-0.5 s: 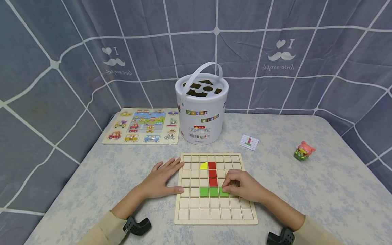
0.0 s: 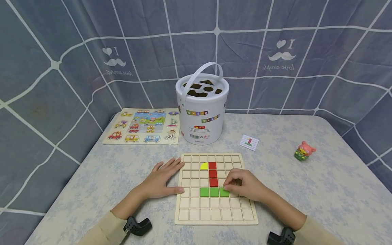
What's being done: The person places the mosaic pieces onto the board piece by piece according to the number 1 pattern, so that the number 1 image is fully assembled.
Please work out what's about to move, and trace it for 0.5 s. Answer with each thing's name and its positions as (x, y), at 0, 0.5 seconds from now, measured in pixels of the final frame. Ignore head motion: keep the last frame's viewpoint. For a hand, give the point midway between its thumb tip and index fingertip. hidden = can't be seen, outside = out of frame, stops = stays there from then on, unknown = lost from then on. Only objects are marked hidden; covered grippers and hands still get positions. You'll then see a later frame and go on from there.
right hand: (222, 188) (236, 173)

